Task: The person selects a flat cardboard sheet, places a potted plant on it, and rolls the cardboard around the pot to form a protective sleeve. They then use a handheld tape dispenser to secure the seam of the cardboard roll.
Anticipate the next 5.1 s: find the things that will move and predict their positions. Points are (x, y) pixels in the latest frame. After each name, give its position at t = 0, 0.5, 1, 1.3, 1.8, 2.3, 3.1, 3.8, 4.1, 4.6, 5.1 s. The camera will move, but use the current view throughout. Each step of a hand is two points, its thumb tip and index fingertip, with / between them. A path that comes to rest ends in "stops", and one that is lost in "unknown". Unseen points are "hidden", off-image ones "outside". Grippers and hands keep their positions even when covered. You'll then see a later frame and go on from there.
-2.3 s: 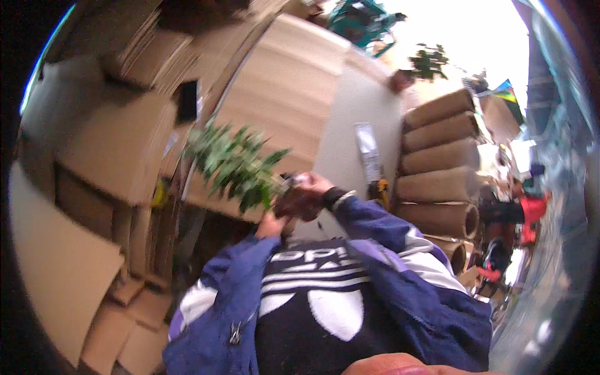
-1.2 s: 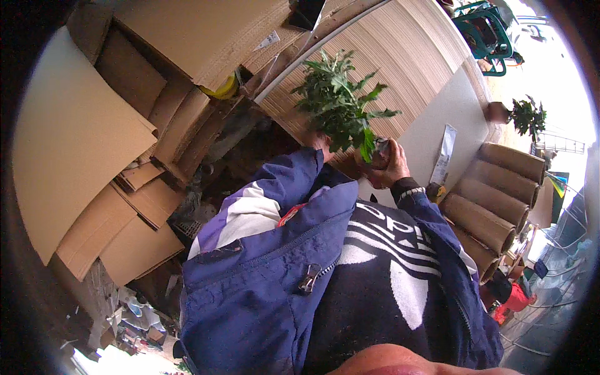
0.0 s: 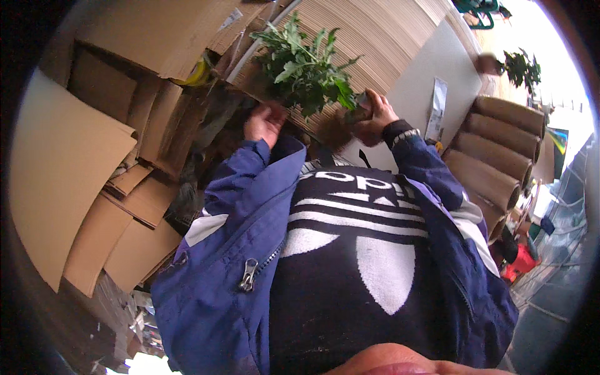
leafy potted plant: (358, 112) (371, 123) (363, 117) (360, 116) (360, 123) (361, 122) (365, 130) (358, 122) (355, 120) stops
corrugated cardboard wrapping sheet: (352, 47) (352, 47) (352, 47) (352, 47) (345, 76) (345, 53) (358, 46) (330, 78) (312, 89) (316, 90) (312, 83)
left hand: (265, 106)/(269, 103) (313, 92)/(319, 88) (256, 74)/(260, 68) (312, 125)/(318, 120) (333, 130)/(339, 119) (313, 107)/(322, 105) (244, 68)/(259, 63) (300, 131)/(300, 127) (299, 128)/(301, 126) (317, 130)/(318, 125) (317, 132)/(318, 131)
right hand: (358, 125)/(368, 90) (362, 141)/(379, 103) (358, 124)/(368, 89) (356, 120)/(369, 84) (357, 133)/(372, 96) (359, 136)/(372, 100) (363, 138)/(374, 102) (354, 127)/(364, 94) (352, 123)/(363, 91) (348, 118)/(358, 88) (350, 122)/(357, 94)

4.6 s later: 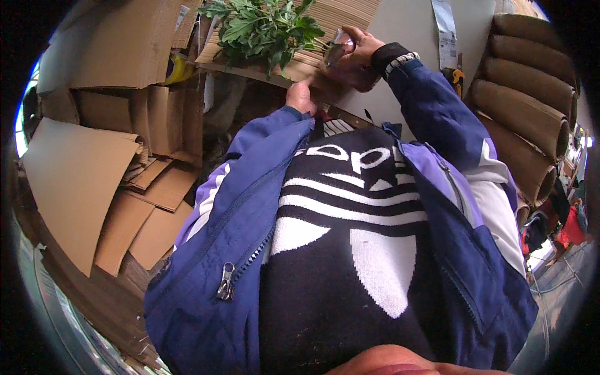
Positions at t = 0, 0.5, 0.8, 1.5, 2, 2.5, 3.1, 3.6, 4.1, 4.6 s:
leafy potted plant: (347, 62) (346, 63) (354, 67) (359, 65) (354, 58) (354, 51) (357, 48) (360, 64) (364, 60) (367, 49)
corrugated cardboard wrapping sheet: (305, 42) (305, 37) outside (323, 28) (323, 21) outside (314, 3) (301, 16) (297, 36) (288, 30)
left hand: (314, 82)/(316, 77) (322, 85)/(324, 84) (326, 79)/(324, 75) (329, 85)/(332, 86) (334, 80)/(342, 81) (353, 43)/(344, 38) (311, 11)/(296, 10) (342, 66)/(358, 56) (348, 66)/(360, 55) (355, 48)/(353, 43)
right hand: (337, 59)/(343, 25) (342, 64)/(344, 32) (350, 69)/(349, 33) (355, 68)/(356, 36) (347, 91)/(345, 48) (343, 80)/(344, 51) (361, 69)/(356, 32) (356, 70)/(348, 24) (348, 90)/(371, 57) (352, 88)/(373, 50)

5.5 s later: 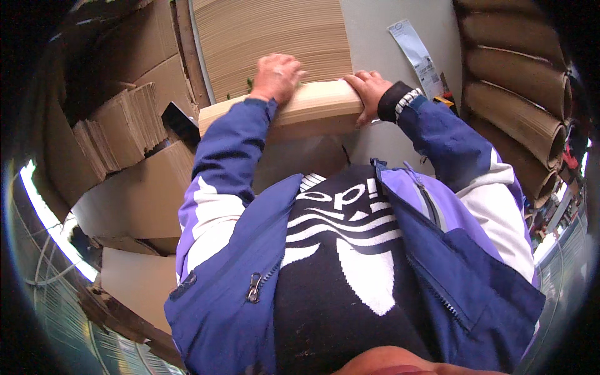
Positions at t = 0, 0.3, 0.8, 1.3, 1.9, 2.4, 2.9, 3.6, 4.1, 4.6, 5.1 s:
leafy potted plant: (253, 84) (279, 78) hidden hidden (367, 65) (368, 66) (368, 66) (374, 93) (373, 82) (371, 71) (370, 60)
corrugated cardboard wrapping sheet: (291, 105) (279, 105) (284, 100) (286, 91) (281, 85) (293, 74) (275, 60) (298, 97) (316, 96) (288, 84) (301, 75)
left hand: (307, 81)/(302, 73) (340, 119)/(345, 80) (289, 78)/(280, 84) (284, 69)/(275, 69) (341, 100)/(331, 64) (334, 77)/(330, 57) (336, 70)/(326, 36) (350, 124)/(342, 88) (350, 105)/(344, 82) (332, 104)/(321, 61) (322, 90)/(316, 61)
right hand: (361, 123)/(347, 76) (353, 119)/(350, 69) (354, 112)/(343, 76) (356, 107)/(343, 60) (351, 97)/(344, 72) (354, 93)/(341, 48) (349, 69)/(332, 31) (359, 130)/(363, 98) (363, 115)/(354, 83) (366, 106)/(352, 59) (362, 86)/(349, 62)

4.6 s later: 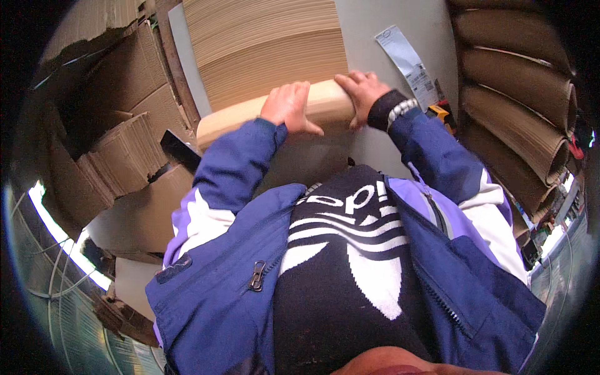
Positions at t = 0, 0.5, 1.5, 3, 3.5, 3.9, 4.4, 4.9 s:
leafy potted plant: (360, 89) (357, 78) (382, 138) hidden hidden hidden hidden hidden
corrugated cardboard wrapping sheet: (277, 111) (288, 100) (276, 122) (294, 103) (288, 96) (277, 88) (280, 92) (286, 105)
left hand: (321, 127)/(307, 84) (310, 114)/(304, 81) (343, 142)/(341, 107) (342, 130)/(341, 97) (340, 127)/(339, 94) (335, 114)/(337, 83) (328, 117)/(335, 87) (330, 124)/(333, 81)
right hand: (356, 126)/(339, 77) (351, 106)/(335, 84) (367, 139)/(349, 93) (395, 139)/(379, 86) (391, 134)/(370, 76) (393, 124)/(368, 70) (389, 120)/(359, 72) (373, 137)/(361, 93)

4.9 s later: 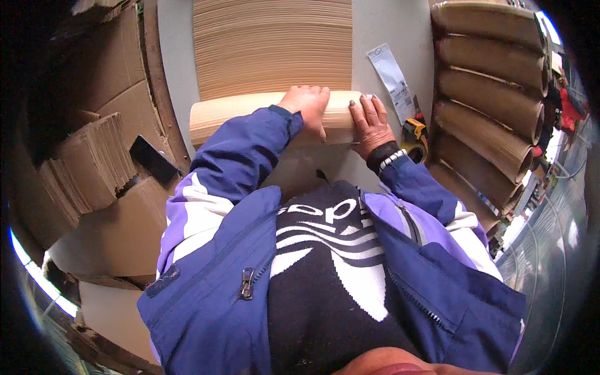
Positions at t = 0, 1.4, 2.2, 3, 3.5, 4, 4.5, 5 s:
leafy potted plant: hidden (378, 118) hidden hidden hidden hidden (350, 126) (343, 135)
corrugated cardboard wrapping sheet: (272, 112) (272, 110) (263, 139) (278, 113) (289, 112) (277, 132) (262, 148) (271, 147)
left hand: (320, 135)/(323, 91) (319, 130)/(317, 85) (300, 153)/(300, 122) (342, 121)/(337, 104) (352, 132)/(349, 116) (341, 151)/(340, 137) (307, 163)/(306, 119) (302, 163)/(303, 117)
right hand: (356, 147)/(352, 105) (365, 124)/(341, 79) (333, 157)/(333, 119) (370, 139)/(345, 87) (377, 149)/(361, 98) (355, 170)/(349, 122) (326, 159)/(317, 125) (404, 102)/(408, 94)

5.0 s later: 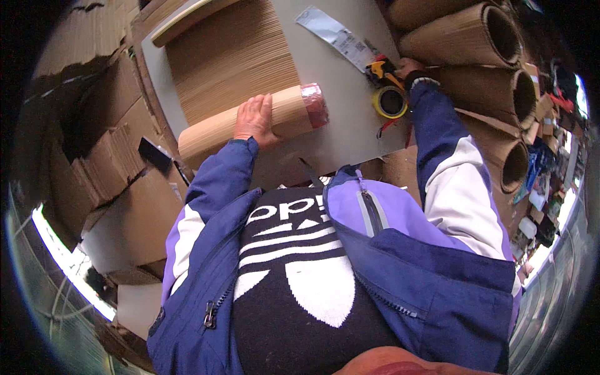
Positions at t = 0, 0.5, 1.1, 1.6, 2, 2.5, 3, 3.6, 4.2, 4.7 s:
corrugated cardboard wrapping sheet: (244, 124) (243, 126) (233, 130) (230, 136) (240, 128) (240, 129) (245, 128) (243, 127) (243, 130) (249, 133)
red-handled knife: (380, 56) (385, 58) (205, 104) (186, 129) (221, 110) (269, 86) (351, 25) (356, 33) stops
corrugated cardboard offcut: hidden hidden hidden hidden hidden hidden (224, 59) (215, 69) (183, 54) (183, 54)
left hand: (279, 138)/(269, 93) (280, 135)/(270, 94) (284, 108)/(283, 99) (301, 112)/(293, 94) (288, 125)/(283, 101) (282, 132)/(274, 96) (286, 134)/(274, 94) (282, 133)/(275, 94) (288, 130)/(276, 97) (292, 85)/(293, 83)
right hand: (393, 70)/(397, 62) (398, 67)/(404, 59) (238, 96)/(227, 88) (211, 115)/(198, 119) (249, 98)/(235, 100) (299, 77)/(277, 80) (381, 48)/(354, 28) (278, 49)/(286, 49) (315, 129)/(294, 88) (324, 133)/(299, 98)

